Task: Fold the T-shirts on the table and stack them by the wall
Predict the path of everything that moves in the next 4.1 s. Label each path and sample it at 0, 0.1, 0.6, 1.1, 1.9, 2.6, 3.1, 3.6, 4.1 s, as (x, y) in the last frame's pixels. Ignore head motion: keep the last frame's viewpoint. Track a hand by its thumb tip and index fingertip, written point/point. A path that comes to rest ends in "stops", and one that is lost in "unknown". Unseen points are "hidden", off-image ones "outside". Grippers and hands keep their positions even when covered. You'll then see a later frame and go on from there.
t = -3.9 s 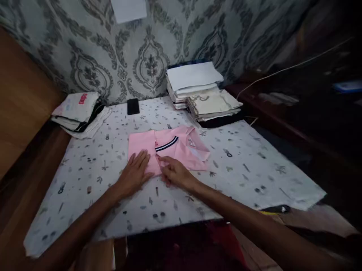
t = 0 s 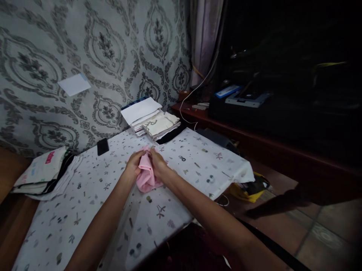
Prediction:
pink polo shirt: (147, 173) (150, 171) (150, 172) (147, 165) (148, 167) (151, 172) (149, 172) (150, 173) (148, 171)
left hand: (149, 151)/(147, 151) (150, 152)/(147, 152) (153, 154)/(153, 152) (146, 180)/(150, 178) (146, 180)/(148, 177) (155, 179)/(146, 164) (126, 156)/(128, 152) (133, 154)/(136, 154) (142, 192)/(140, 192)
right hand: (151, 147)/(144, 151) (154, 147)/(148, 151) (156, 166)/(155, 165) (160, 169)/(158, 162) (151, 148)/(151, 144) (140, 155)/(138, 151) (140, 162)/(141, 153) stops

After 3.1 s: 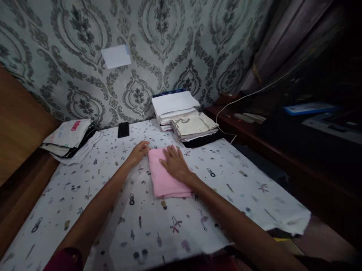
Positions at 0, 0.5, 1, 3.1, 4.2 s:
pink polo shirt: (168, 173) (169, 174) (170, 174) (163, 173) (199, 121)
left hand: (149, 148)/(150, 144) (155, 148)/(157, 149) (160, 196)/(157, 194) (143, 169)/(146, 167) (183, 123)/(182, 118)
right hand: (161, 159)/(163, 149) (160, 160)/(162, 150) (160, 160)/(161, 151) (173, 155)/(175, 154) (214, 120)/(211, 120)

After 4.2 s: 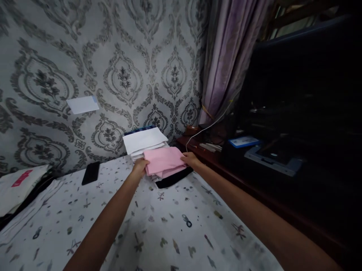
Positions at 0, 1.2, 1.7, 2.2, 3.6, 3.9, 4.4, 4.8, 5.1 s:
white T-shirt with colorful doodle print: (20, 188) (20, 188) (2, 189) outside outside outside outside outside outside
left hand: (151, 162)/(149, 157) (132, 182)/(129, 176) (14, 200)/(15, 195) outside outside outside outside (17, 231)/(22, 229) (28, 226)/(31, 224)
right hand: (179, 157)/(177, 156) (152, 163)/(152, 155) unknown

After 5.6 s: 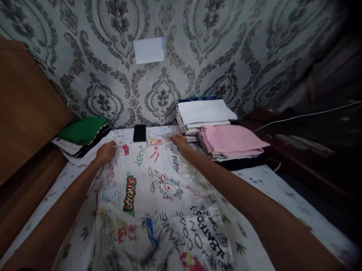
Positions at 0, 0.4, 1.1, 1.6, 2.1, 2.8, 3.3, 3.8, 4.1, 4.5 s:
white T-shirt with colorful doodle print: (157, 202) (156, 204) (160, 227) (153, 261) (156, 260) (161, 247) (153, 228) (154, 218) (157, 218) (157, 225)
left hand: (115, 149)/(116, 147) (107, 175)/(101, 163) outside/(86, 270) outside outside (145, 241)/(147, 214) (124, 202)/(123, 184) (117, 174)/(113, 163) (144, 198)/(137, 178) (110, 198)/(103, 184)
right hand: (170, 135)/(172, 135) (196, 170)/(195, 161) outside outside outside (193, 265)/(183, 236) (197, 206)/(194, 186) (170, 173)/(170, 163) (170, 172)/(169, 164) (181, 165)/(179, 162)

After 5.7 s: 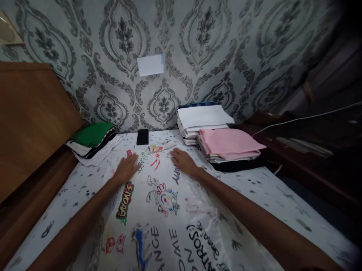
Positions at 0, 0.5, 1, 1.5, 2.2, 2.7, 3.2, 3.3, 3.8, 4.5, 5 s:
white T-shirt with colorful doodle print: (156, 211) (156, 208) (152, 208) (154, 223) (156, 230) (149, 228) (151, 229) (152, 230) (154, 231) (156, 236) (155, 236)
left hand: (140, 165)/(138, 157) (126, 151)/(126, 151) (121, 151)/(123, 152) (108, 180)/(116, 179) (109, 183)/(114, 183) (103, 168)/(104, 169) (128, 172)/(130, 162) (133, 176)/(135, 165) (157, 202)/(157, 189) (152, 191)/(156, 191) (148, 204)/(152, 200)
right hand: (171, 159)/(168, 155) (173, 144)/(170, 146) (171, 136)/(172, 137) (184, 190)/(184, 194) (177, 173)/(173, 167) (172, 173)/(173, 162) (166, 175)/(168, 162) (166, 175)/(168, 163) (175, 175)/(171, 167) (175, 204)/(171, 202) (183, 214)/(181, 218)

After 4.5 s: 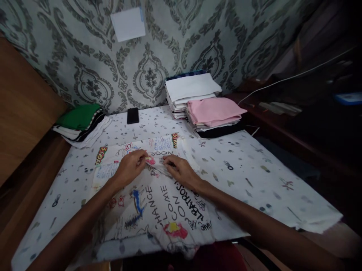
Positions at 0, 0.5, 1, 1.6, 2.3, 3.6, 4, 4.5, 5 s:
white T-shirt with colorful doodle print: (150, 190) (150, 191) (149, 191) (148, 190) (146, 193) (140, 166) (143, 163) (140, 167) (147, 164)
left hand: (145, 158)/(148, 158) (142, 170)/(146, 166) (149, 165)/(152, 159) (149, 180)/(155, 170) (154, 199)/(161, 181) (100, 181)/(99, 176) (104, 176)/(100, 173) (100, 177)/(95, 175) (115, 168)/(116, 163)
right hand: (165, 166)/(162, 165) (172, 173)/(171, 176) (164, 164)/(163, 157) (173, 165)/(172, 151) (182, 187)/(185, 190) (183, 154)/(188, 155) (182, 154)/(184, 152) (184, 158)/(182, 151) (198, 176)/(193, 163)

